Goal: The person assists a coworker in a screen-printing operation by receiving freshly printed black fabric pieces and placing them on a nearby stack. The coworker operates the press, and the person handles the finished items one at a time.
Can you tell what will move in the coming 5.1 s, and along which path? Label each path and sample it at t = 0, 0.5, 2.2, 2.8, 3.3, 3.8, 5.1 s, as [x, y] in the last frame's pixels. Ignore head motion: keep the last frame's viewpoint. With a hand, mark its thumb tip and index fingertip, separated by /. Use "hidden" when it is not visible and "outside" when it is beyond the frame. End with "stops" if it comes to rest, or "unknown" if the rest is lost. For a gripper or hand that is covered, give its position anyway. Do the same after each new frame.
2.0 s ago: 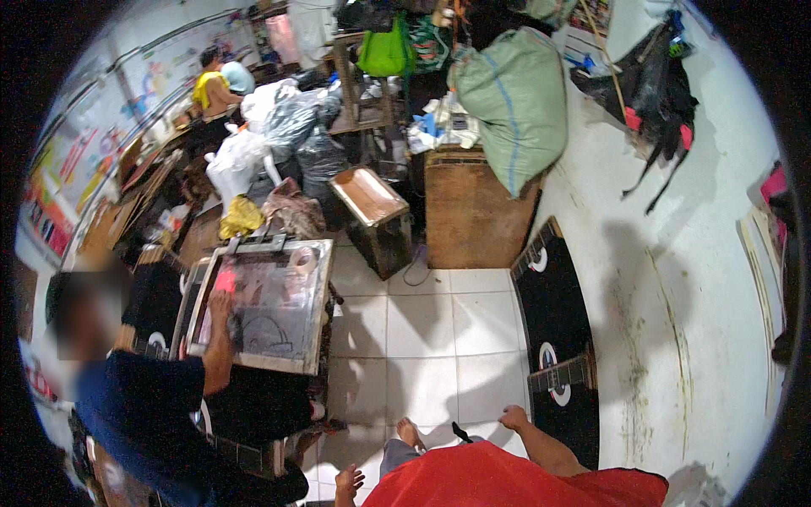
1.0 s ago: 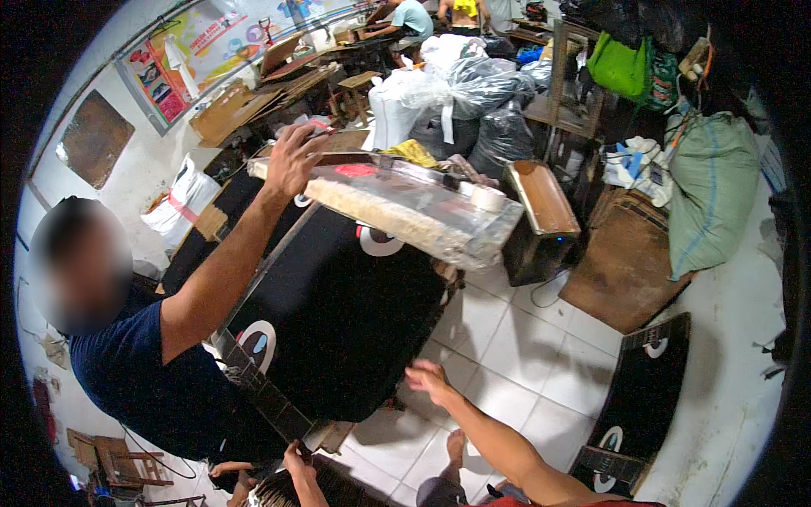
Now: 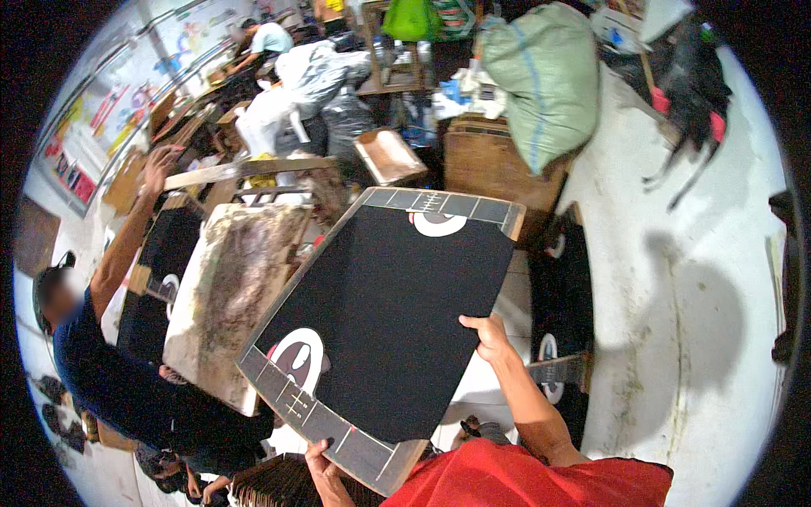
board with printed black fabric: [387, 330] [511, 298] [559, 289] stops
left hand: [325, 443]/[324, 423] [405, 441]/[403, 443] [428, 376]/[416, 381] [421, 378]/[411, 381] [423, 360]/[418, 363] [413, 351]/[412, 352] [369, 445]/[370, 448]
right hand: [463, 319]/[463, 303] [534, 292]/[542, 294] [572, 289]/[576, 286] [572, 283]/[579, 279] [549, 330]/[556, 325] [535, 385]/[538, 384] [485, 401]/[488, 406]

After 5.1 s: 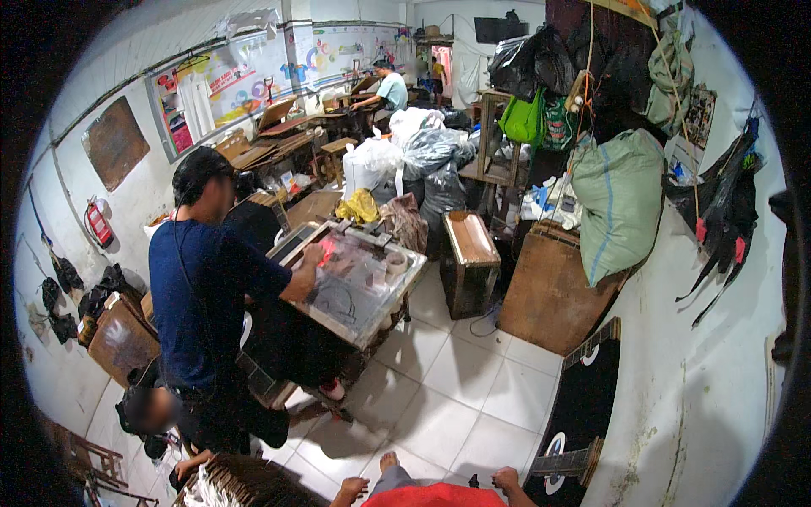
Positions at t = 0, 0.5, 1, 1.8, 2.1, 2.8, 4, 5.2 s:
board with printed black fabric: [294, 349] [294, 349] [294, 349] [294, 349] [300, 318] [315, 325] [534, 456] outside
left hand: [368, 480]/[368, 483] [341, 465]/[343, 468] [360, 463]/[359, 467] [285, 431]/[284, 431] [259, 404]/[260, 406] [242, 385]/[253, 384] [344, 503]/[342, 502] [383, 493]/[377, 488]
right hand: [491, 474]/[493, 480] [467, 469]/[473, 474] [481, 489]/[484, 488] [455, 455]/[459, 456] [382, 397]/[384, 396] [354, 333]/[354, 329] [541, 464]/[544, 466] outside

